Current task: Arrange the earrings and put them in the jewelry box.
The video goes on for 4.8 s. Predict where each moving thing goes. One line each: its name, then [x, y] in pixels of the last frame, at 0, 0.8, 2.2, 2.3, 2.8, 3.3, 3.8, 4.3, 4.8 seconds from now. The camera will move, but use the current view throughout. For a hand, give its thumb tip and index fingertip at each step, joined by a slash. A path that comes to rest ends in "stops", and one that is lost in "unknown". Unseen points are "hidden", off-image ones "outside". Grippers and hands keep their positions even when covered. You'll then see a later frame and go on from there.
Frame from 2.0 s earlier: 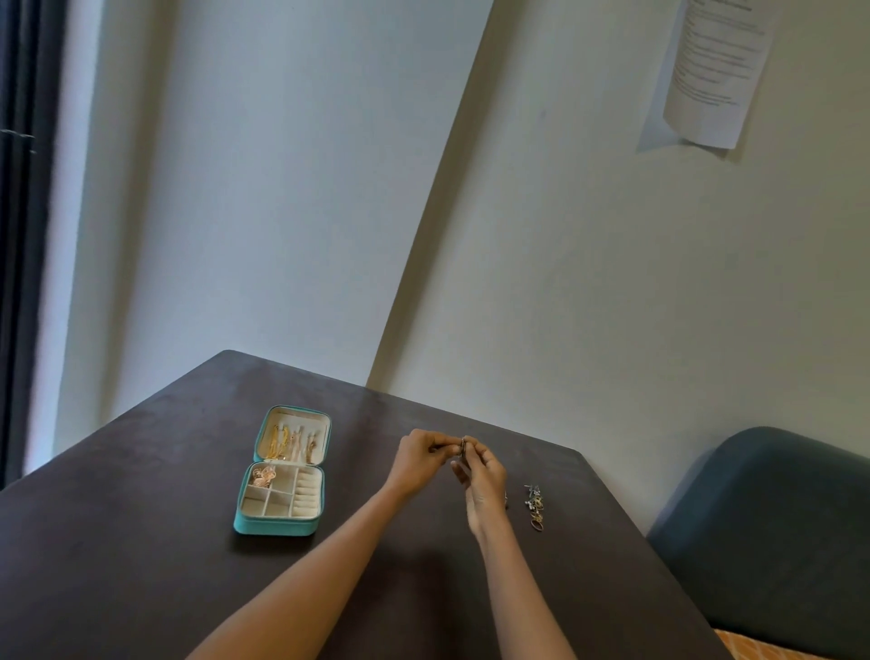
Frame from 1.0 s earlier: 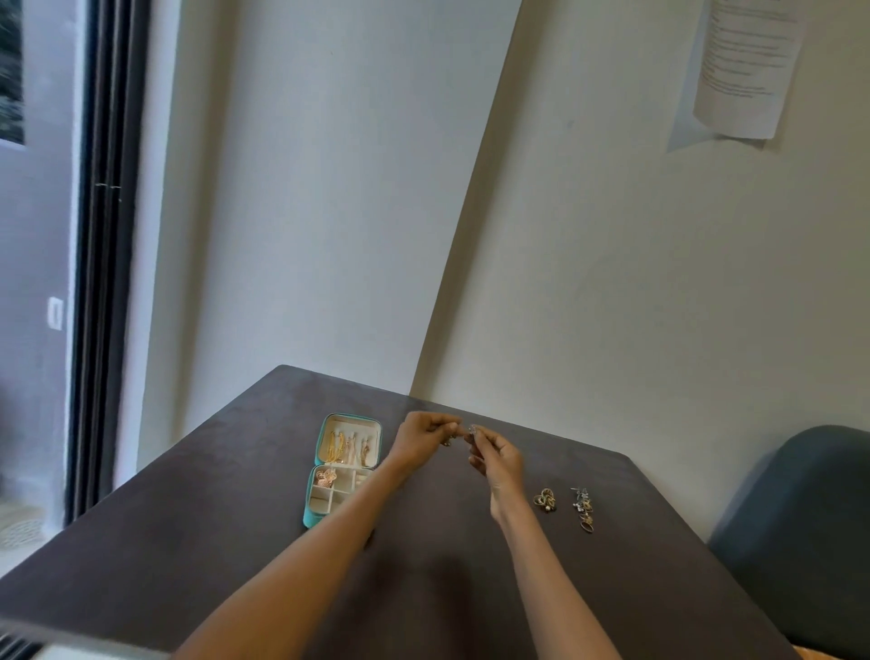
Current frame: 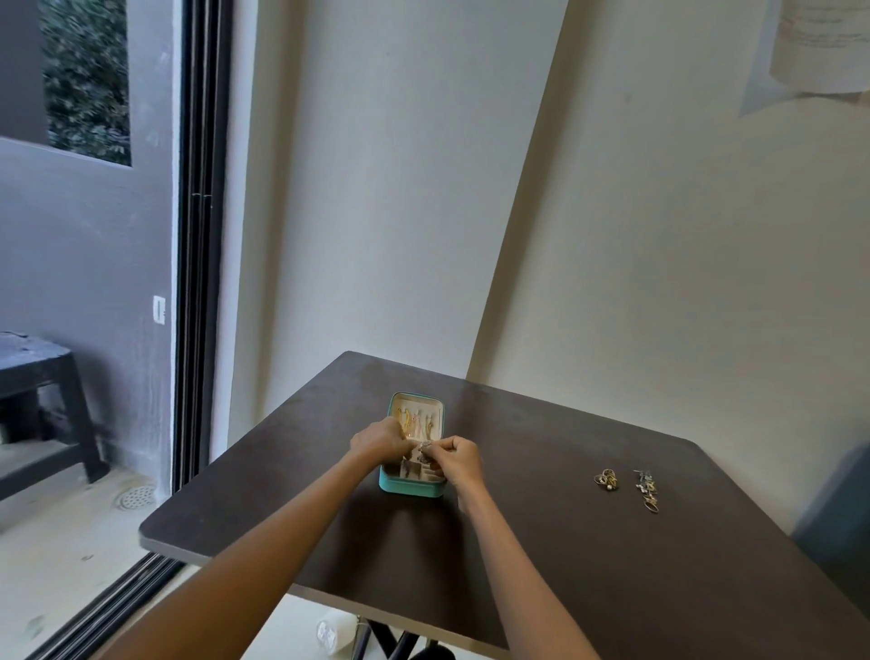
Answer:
left hand: [413, 442]/[401, 450] [385, 441]/[388, 442] [398, 423]/[404, 422] [403, 431]/[402, 427] [395, 432]/[398, 431] [422, 419]/[425, 420] [559, 466]/[556, 457] [602, 473]/[607, 465] [597, 469]/[598, 461]
right hand: [425, 448]/[427, 451] [418, 453]/[414, 464] [402, 444]/[418, 449] [401, 443]/[417, 449] [400, 446]/[412, 453] [433, 430]/[426, 445] [588, 472]/[579, 468] [611, 479]/[607, 469] [621, 476]/[624, 470]

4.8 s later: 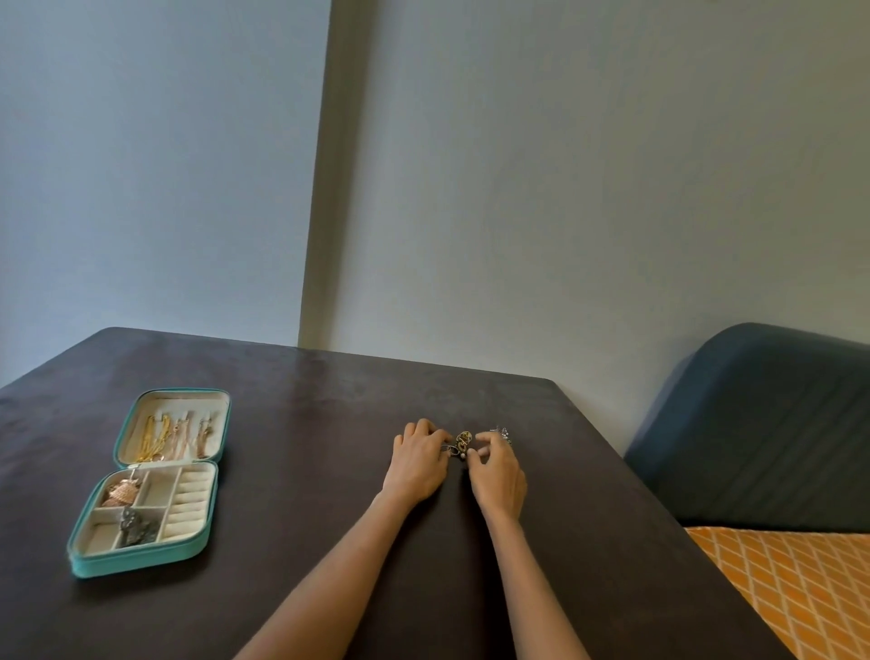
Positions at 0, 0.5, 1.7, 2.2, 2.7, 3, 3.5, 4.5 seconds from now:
gold earring: [462, 445] [462, 443] [452, 428] [455, 426] [449, 424] [445, 425] [443, 420] [299, 410]
gold earring: [502, 450] [502, 450] [502, 450] [504, 442] [482, 419] [459, 430] [453, 418] [356, 405]
left hand: [447, 442]/[450, 430] [458, 436]/[454, 436] [451, 423]/[455, 415] [452, 429]/[455, 416] [452, 423]/[454, 415] [452, 422]/[455, 415] [446, 418]/[450, 414] [288, 404]/[294, 396]
right hand: [473, 446]/[477, 437] [471, 445]/[468, 440] [524, 445]/[519, 438] [510, 444]/[504, 441] [488, 417]/[474, 410] [452, 412]/[453, 399] [458, 421]/[457, 413] [356, 399]/[350, 386]

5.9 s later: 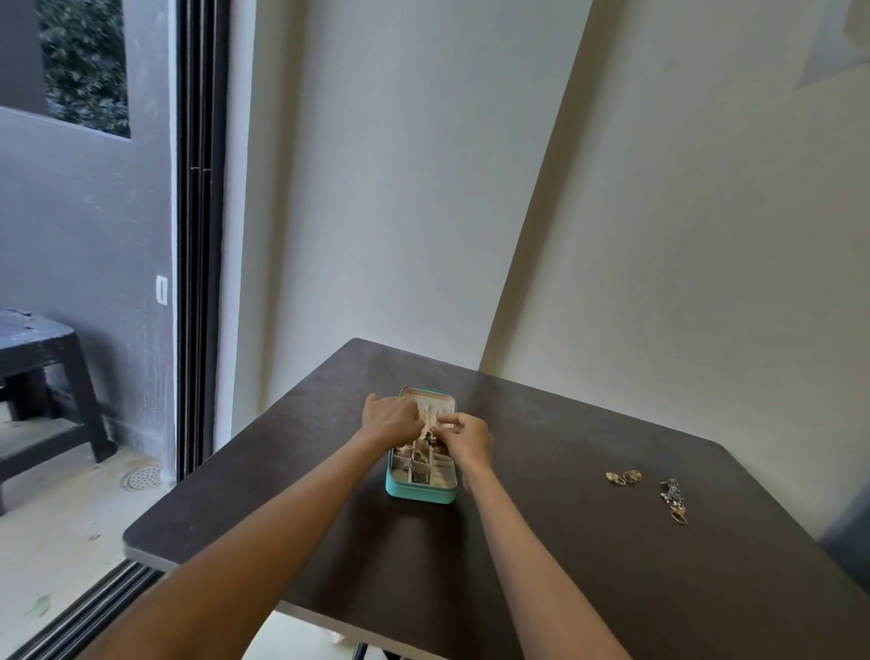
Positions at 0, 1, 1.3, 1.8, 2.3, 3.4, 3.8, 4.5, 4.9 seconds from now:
gold earring: [432, 437] [421, 454] stops
silver dangling earring: [670, 489] [670, 489] [670, 489] [670, 489] [670, 489] [678, 445] [671, 419] [637, 399] [629, 396]
left hand: [416, 414]/[406, 421] [428, 398]/[420, 433] [507, 435]/[506, 444] [616, 487]/[614, 468] [615, 469]/[615, 468] [641, 437]/[649, 427] [671, 405]/[675, 399] [633, 380]/[642, 380] [625, 377]/[636, 378]
right hand: [433, 434]/[432, 422] [447, 418]/[437, 427] [521, 435]/[512, 435] [660, 498]/[652, 489] [709, 513]/[702, 502] [685, 432]/[677, 432] [684, 405]/[674, 407] [633, 403]/[628, 401] [631, 406]/[633, 398]

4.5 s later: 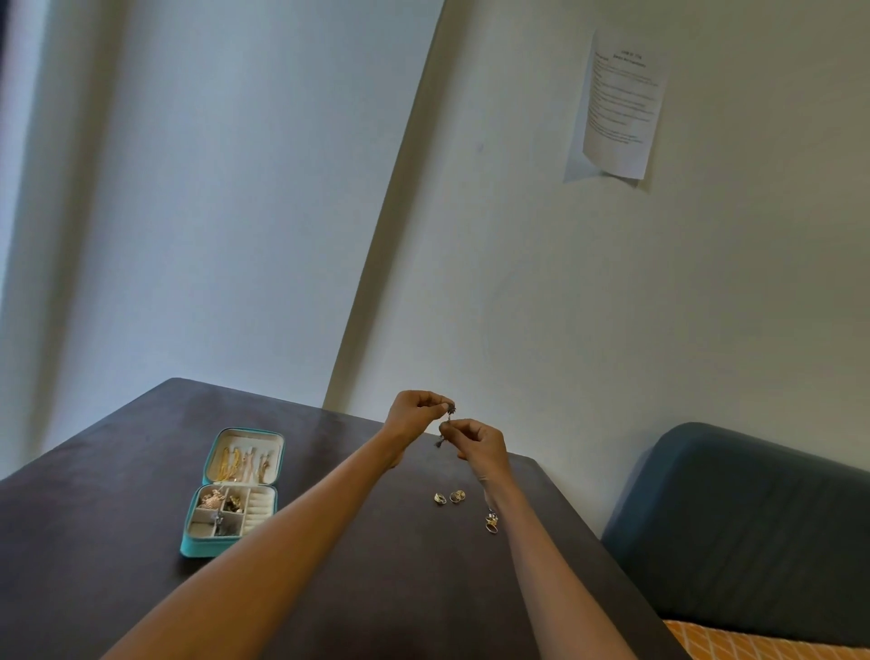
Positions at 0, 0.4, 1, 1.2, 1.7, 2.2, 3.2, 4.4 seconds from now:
silver dangling earring: [446, 423] [440, 421] [448, 433] [457, 446] [468, 457] [467, 481] [464, 441] [421, 416]
silver dangling earring: [488, 504] [488, 504] [488, 504] [488, 504] [488, 504] [493, 513] [477, 436] [434, 414]
left hand: [443, 407]/[452, 406] [437, 404]/[447, 404] [447, 427]/[446, 420] [449, 433]/[457, 428] [482, 446]/[479, 443] [478, 465]/[478, 463] [472, 424]/[473, 417] [440, 392]/[441, 387]
right hand: [442, 427]/[440, 426] [441, 430]/[445, 423] [458, 425]/[450, 417] [463, 429]/[460, 426] [492, 445]/[489, 440] [490, 502]/[492, 502] [480, 418]/[473, 420] [445, 401]/[450, 388]

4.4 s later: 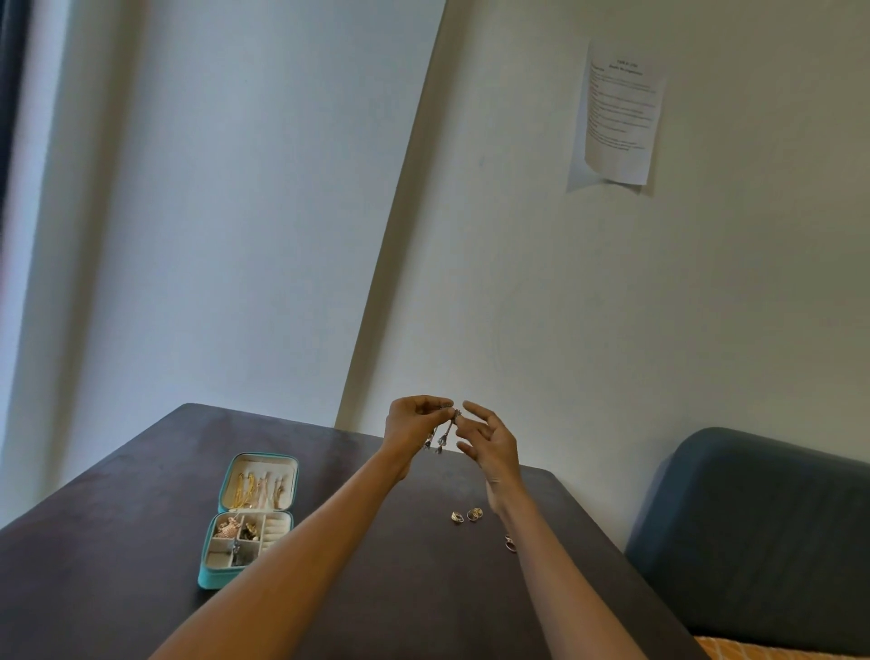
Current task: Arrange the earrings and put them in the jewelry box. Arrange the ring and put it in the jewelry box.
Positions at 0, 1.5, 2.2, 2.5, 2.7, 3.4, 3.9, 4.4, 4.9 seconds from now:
silver dangling earring: [434, 434] [227, 536] [224, 532] [215, 532] [215, 534] [224, 549] [228, 551] [223, 555] [218, 557]
silver dangling earring: [447, 431] [253, 518] [246, 503] [233, 519] [227, 535] [234, 549] [242, 551] [230, 555] [219, 559]
left hand: [452, 409]/[453, 404] [239, 517]/[240, 512] [223, 525]/[223, 527] [211, 494]/[220, 522] [213, 491]/[219, 528] [220, 535]/[226, 530] [236, 525]/[238, 523] [256, 510]/[257, 513] [401, 516]/[403, 500]
right hand: [457, 418]/[462, 404] [268, 497]/[259, 497] [258, 481]/[251, 483] [240, 498]/[237, 499] [230, 510]/[227, 514] [249, 544]/[241, 538] [264, 537]/[257, 540] [282, 530]/[266, 529] [412, 514]/[407, 511]

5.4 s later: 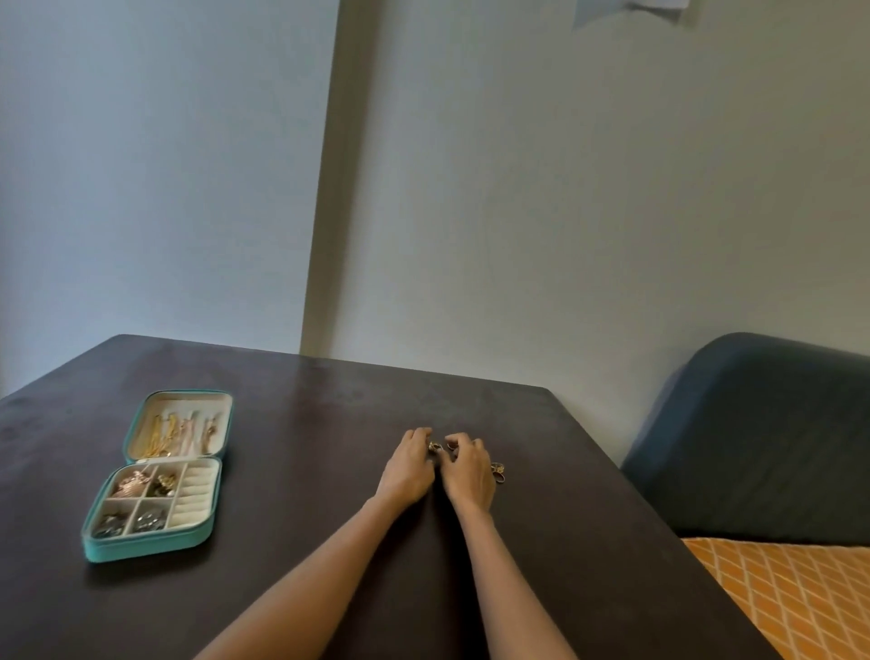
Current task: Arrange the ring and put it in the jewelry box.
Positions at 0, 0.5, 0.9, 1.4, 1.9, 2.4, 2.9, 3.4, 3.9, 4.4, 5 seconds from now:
gold ring: [454, 446] [454, 446] [454, 446] [454, 446] [459, 440] [459, 441] [459, 439] [417, 426] [266, 422] [193, 454] [191, 471]
left hand: [427, 456]/[427, 426] [426, 446]/[435, 432] [432, 445]/[431, 428] [427, 445]/[435, 425] [453, 436]/[454, 433] [452, 443]/[453, 443] [446, 436]/[452, 439] [416, 428]/[416, 428] [266, 429]/[271, 425] [186, 461]/[201, 452] [188, 465]/[199, 454]
right hand: [442, 447]/[448, 437] [443, 436]/[437, 442] [449, 447]/[445, 448] [466, 454]/[460, 443] [470, 453]/[468, 447] [475, 452]/[466, 444] [460, 439]/[462, 426] [425, 428]/[424, 416] [273, 429]/[275, 413] [215, 463]/[203, 463] [210, 475]/[203, 467]

